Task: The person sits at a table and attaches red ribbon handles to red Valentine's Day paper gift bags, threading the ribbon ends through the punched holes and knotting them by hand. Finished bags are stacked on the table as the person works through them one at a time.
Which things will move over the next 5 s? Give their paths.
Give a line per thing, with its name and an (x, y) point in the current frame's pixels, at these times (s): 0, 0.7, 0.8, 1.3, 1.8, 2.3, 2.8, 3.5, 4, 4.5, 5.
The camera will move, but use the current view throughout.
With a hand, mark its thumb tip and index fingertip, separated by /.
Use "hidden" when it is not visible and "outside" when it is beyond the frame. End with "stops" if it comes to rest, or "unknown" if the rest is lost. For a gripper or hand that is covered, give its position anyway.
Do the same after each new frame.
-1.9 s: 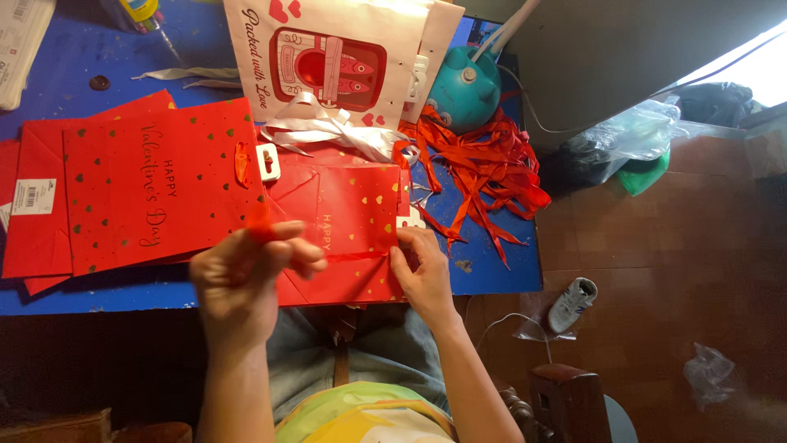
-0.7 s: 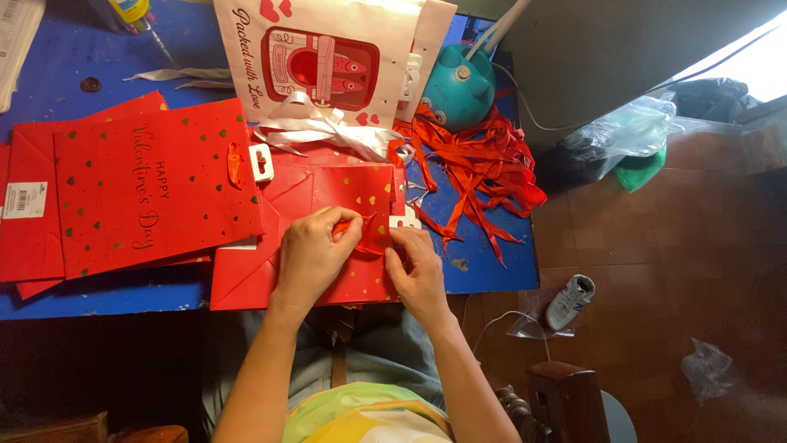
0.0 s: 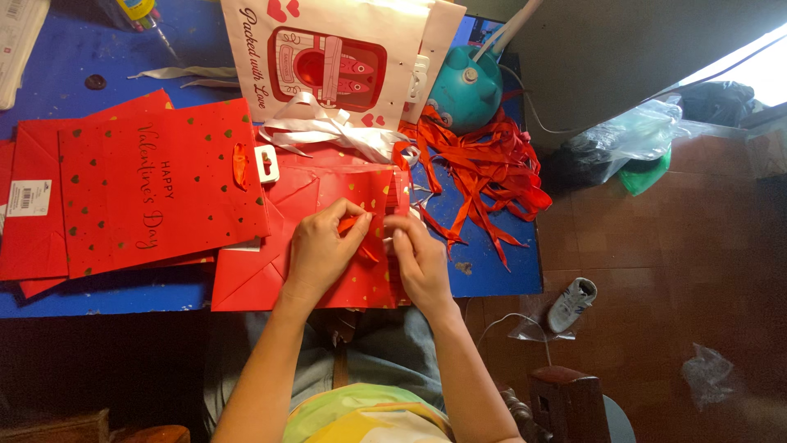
red ribbon handle: (348, 226) (356, 235) (354, 237) (346, 197) (345, 199) (363, 214) (358, 216) (363, 214) (358, 217) (359, 218) (367, 214)
left hand: (368, 217)/(359, 217) (361, 252)/(364, 218) (363, 255)/(363, 218) (328, 217)/(338, 199) (332, 218)/(346, 197) (365, 213)/(367, 201) (357, 220)/(358, 204) (362, 218)/(360, 207) (357, 223)/(361, 203) (354, 223)/(359, 205) (360, 218)/(360, 203)
right hand: (394, 232)/(384, 221) (389, 224)/(385, 211) (387, 224)/(384, 216) (391, 223)/(390, 212) (389, 221)/(392, 198) (395, 218)/(391, 210) (388, 223)/(387, 214) (392, 216)/(399, 196) (398, 206)/(395, 203) (396, 215)/(394, 212) (413, 213)/(408, 211)

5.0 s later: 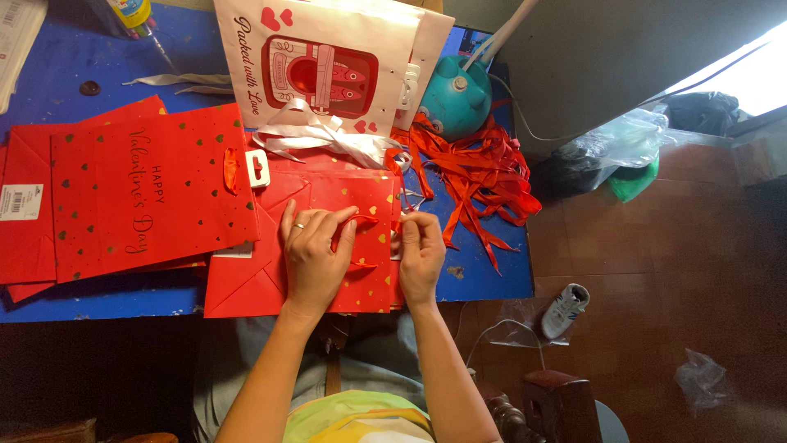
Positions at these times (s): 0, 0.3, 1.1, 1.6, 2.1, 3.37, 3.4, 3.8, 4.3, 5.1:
red Valentine's Day gift bag: (301, 244) (301, 243) (300, 243) (300, 242) (301, 243) (302, 238) (302, 239) (298, 261) (298, 257) (298, 229)
red ribbon handle: (360, 220) (360, 219) (360, 220) (364, 225) (368, 226) (429, 215) (428, 216) (372, 222) (357, 241) hidden
left hand: (353, 223)/(352, 209) (353, 223)/(351, 208) (354, 226)/(354, 211) (358, 229)/(356, 222) (363, 232)/(359, 224) (376, 249)/(367, 214) (372, 248)/(365, 216) (355, 259)/(365, 235) (346, 265)/(347, 240) (376, 289)/(376, 280)
right hand: (406, 219)/(401, 217) (396, 223)/(391, 208) (382, 227)/(382, 219) (392, 220)/(392, 216) (391, 225)/(392, 218) (479, 242)/(490, 214) (488, 245)/(497, 216) (401, 238)/(391, 194) (440, 266)/(431, 237) (396, 251)/(403, 229)

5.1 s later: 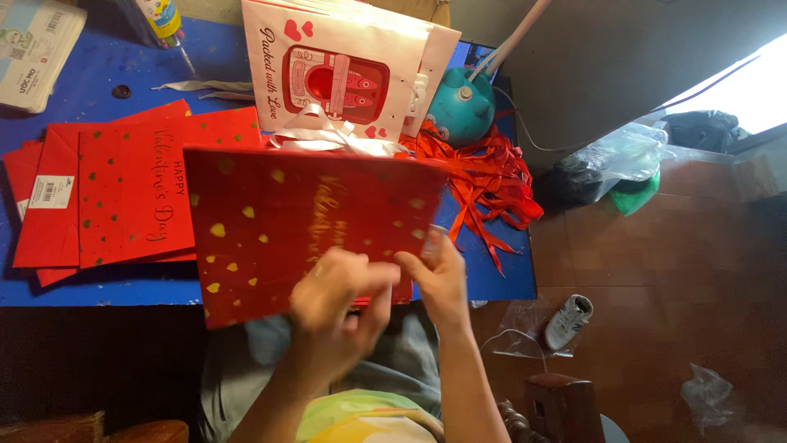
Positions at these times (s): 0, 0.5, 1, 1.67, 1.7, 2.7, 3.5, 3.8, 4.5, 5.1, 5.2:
red Valentine's Day gift bag: (307, 230) (299, 254) (302, 251) (303, 251) (303, 251) (299, 253) (297, 250) stops
red ribbon handle: hidden hidden (431, 229) (402, 206) (402, 206) (398, 225) (388, 251) (386, 259) (359, 252) (355, 262) (357, 261)
left hand: (383, 285)/(383, 275) (407, 268)/(371, 218) (386, 267)/(382, 224) (378, 253)/(366, 234) (379, 253)/(366, 235) (359, 260)/(359, 241) (353, 258)/(351, 258) (352, 253)/(345, 241) (366, 268)/(355, 252) (358, 262)/(355, 250) (351, 258)/(351, 250)
right hand: (402, 253)/(408, 233) (406, 253)/(397, 238) (450, 249)/(456, 246) (377, 248)/(378, 239) (375, 247)/(376, 239) (378, 259)/(383, 253) (371, 268)/(375, 258) stops

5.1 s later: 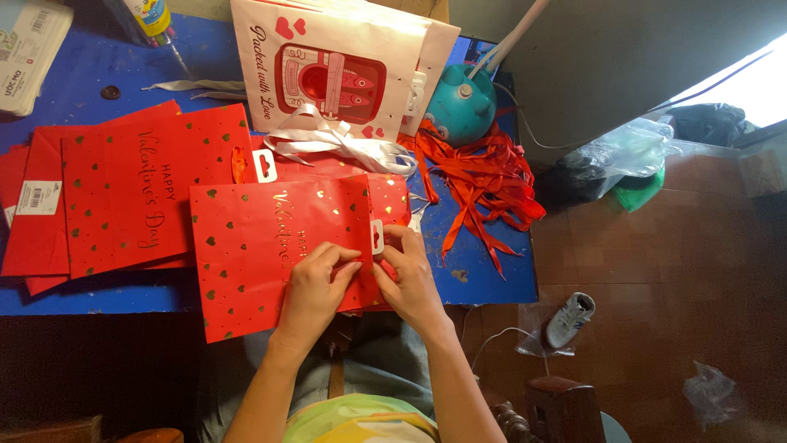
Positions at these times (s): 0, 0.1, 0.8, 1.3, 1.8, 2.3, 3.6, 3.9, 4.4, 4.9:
red ribbon handle: (354, 263) (355, 262) (335, 254) (339, 262) (339, 268) (320, 268) (340, 282) (320, 241) (341, 282) (342, 285)
left hand: (356, 264)/(354, 251) (350, 259)/(350, 251) (353, 256)/(344, 247) (356, 260)/(346, 245) (358, 261)/(348, 251) (345, 263)/(342, 263) (355, 238)/(338, 194) (315, 213)/(311, 192) (351, 220)/(344, 216) (347, 229)/(340, 228)
right hand: (374, 267)/(370, 249) (373, 268)/(372, 254) (373, 268)/(369, 249) (373, 267)/(372, 250) (374, 267)/(370, 250) (376, 256)/(395, 211) (377, 259)/(364, 233) (376, 260)/(363, 232) (377, 261)/(369, 226) (378, 258)/(389, 213)

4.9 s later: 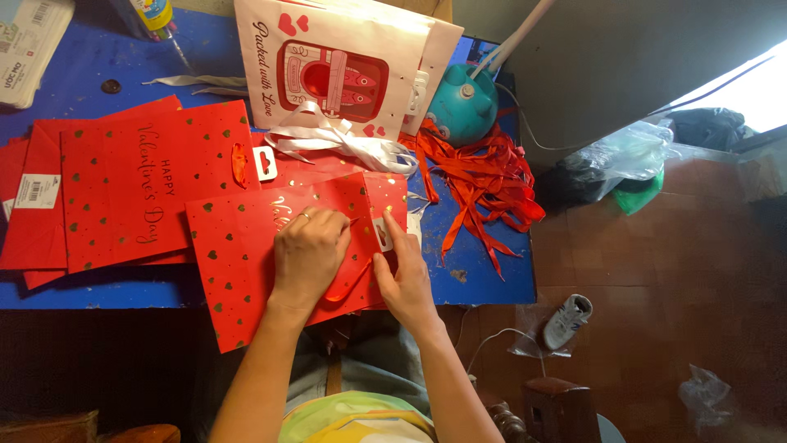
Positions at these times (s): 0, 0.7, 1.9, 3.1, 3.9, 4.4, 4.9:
red ribbon handle: (341, 283) (338, 292) (337, 301) (339, 296) (343, 284) (349, 269) (379, 230)
right hand: (376, 257)/(388, 213) (372, 223)/(363, 202) (378, 231)/(376, 226) (365, 242)/(364, 226) (364, 240)/(363, 223) (363, 237)/(366, 227) (409, 223)/(408, 217)

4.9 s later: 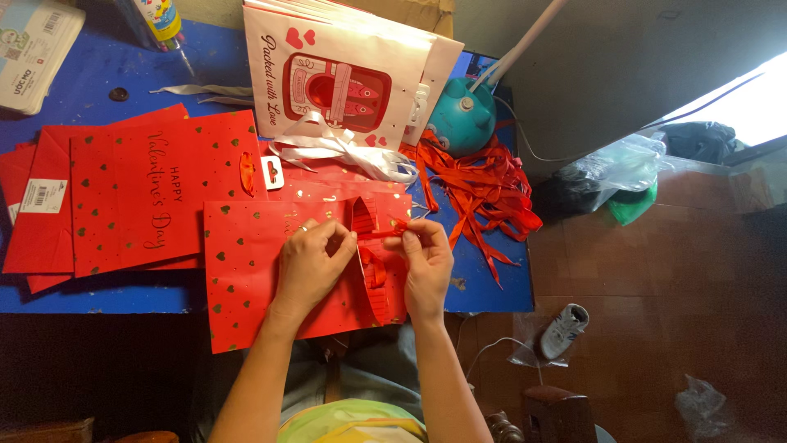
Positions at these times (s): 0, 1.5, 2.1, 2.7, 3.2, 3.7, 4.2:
red Valentine's Day gift bag: (296, 269) (232, 206) (171, 196) stops
red ribbon handle: (379, 237) (331, 187) (243, 170) stops
red Valentine's Day gift bag: (336, 192) (336, 192) (336, 192) (336, 192) (307, 247) stops
red ribbon handle: hidden hidden hidden (453, 234) (432, 226) (383, 276) (387, 284)
left hand: (354, 235)/(342, 240) (384, 276)/(368, 279) (402, 264)/(371, 215) (405, 290)/(373, 224) (366, 270)/(368, 263) (368, 260)/(370, 257) (360, 262)/(362, 260)
right hand: (408, 231)/(407, 225) (344, 234)/(356, 202) (429, 239)/(422, 224) (435, 266)/(438, 260) (416, 256)/(416, 252) (382, 268)/(385, 261) (381, 272)/(382, 265)

